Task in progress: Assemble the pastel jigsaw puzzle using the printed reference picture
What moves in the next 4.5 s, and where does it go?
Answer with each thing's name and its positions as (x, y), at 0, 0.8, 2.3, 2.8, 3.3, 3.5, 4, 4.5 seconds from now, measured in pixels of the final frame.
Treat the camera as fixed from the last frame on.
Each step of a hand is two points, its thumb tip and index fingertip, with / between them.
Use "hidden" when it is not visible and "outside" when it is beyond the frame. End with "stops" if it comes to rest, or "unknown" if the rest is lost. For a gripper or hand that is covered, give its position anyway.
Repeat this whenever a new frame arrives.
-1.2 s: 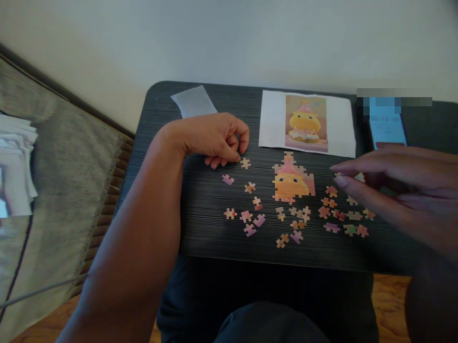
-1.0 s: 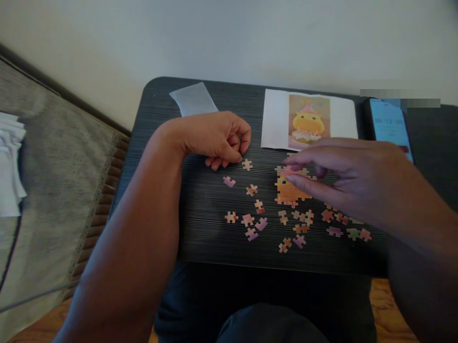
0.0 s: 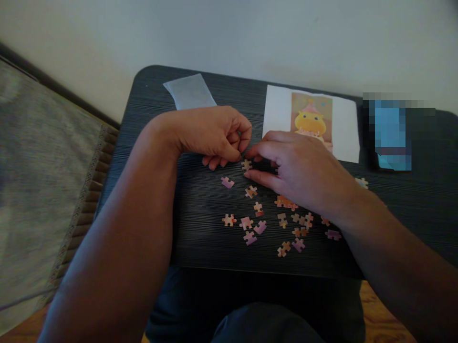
right hand: (250, 170)/(248, 164) (378, 126)/(364, 129) (398, 158)/(392, 162) (394, 158)/(390, 161) (393, 160)/(392, 159) (389, 162)/(389, 160) (386, 163)/(385, 160) (391, 162)/(389, 161)

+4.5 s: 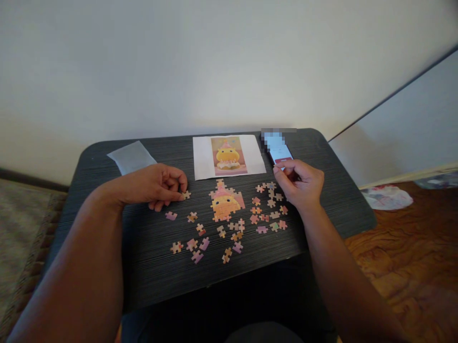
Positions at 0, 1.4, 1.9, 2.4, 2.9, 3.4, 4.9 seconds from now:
small pale pinkish-grey jigsaw piece: hidden (289, 198) (281, 198) (279, 193) (278, 196) (280, 201) (238, 184)
right hand: (276, 171)/(275, 170) (289, 199)/(285, 194) (280, 199)/(281, 199) (278, 196)/(280, 195) (280, 196)/(280, 196) (282, 199)/(283, 198) (239, 186)/(237, 184)

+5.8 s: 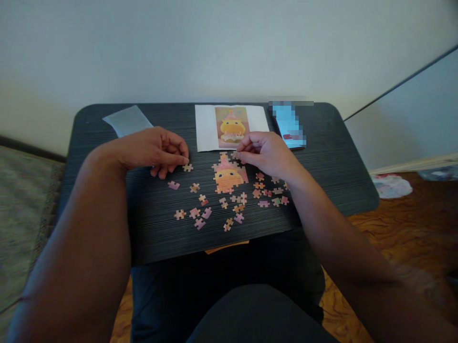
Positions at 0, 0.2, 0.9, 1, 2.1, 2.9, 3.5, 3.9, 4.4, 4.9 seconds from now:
small pale pinkish-grey jigsaw piece: (235, 154) (236, 154) (236, 153) (235, 154) (235, 155) (285, 174) (293, 174) stops
right hand: (235, 157)/(240, 157) (236, 155)/(238, 152) (234, 152)/(238, 155) (234, 152)/(237, 155) (235, 152)/(239, 155) (286, 173)/(285, 176) (297, 181)/(297, 181) (298, 185)/(299, 186) (299, 188)/(295, 188) (297, 180)/(295, 173)

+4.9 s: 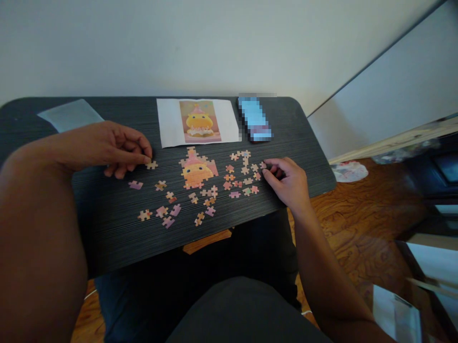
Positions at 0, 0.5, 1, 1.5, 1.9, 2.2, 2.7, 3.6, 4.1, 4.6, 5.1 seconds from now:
left hand: (150, 165)/(151, 160) (150, 164)/(151, 161) (152, 167)/(151, 164) (153, 167)/(151, 164) (154, 166)/(150, 163) (156, 167)/(150, 164) (180, 159)/(182, 154) (184, 164)/(182, 162) stops
right hand: (266, 171)/(264, 164) (264, 170)/(265, 168) (263, 170)/(266, 170) (266, 169)/(267, 168) (249, 187)/(246, 186) (216, 202)/(210, 195) (221, 194)/(215, 191) (213, 211)/(209, 211) (214, 209)/(210, 209) stops

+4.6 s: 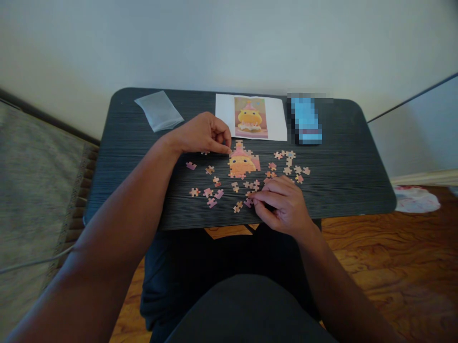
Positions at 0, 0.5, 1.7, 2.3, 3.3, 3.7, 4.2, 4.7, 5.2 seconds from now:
left hand: (232, 154)/(228, 151) (232, 154)/(227, 150) (231, 153)/(228, 150) (231, 154)/(228, 149) (211, 148)/(207, 143) (208, 147)/(206, 143) (207, 147)/(205, 144) (211, 147)/(206, 145) (215, 145)/(206, 144)
right hand: (254, 200)/(250, 203) (256, 200)/(250, 202) (256, 201)/(251, 202) (256, 203)/(252, 205) (288, 189)/(281, 191) (293, 185)/(286, 184) (275, 177)/(277, 176) (273, 177)/(275, 176) (264, 180)/(263, 182)

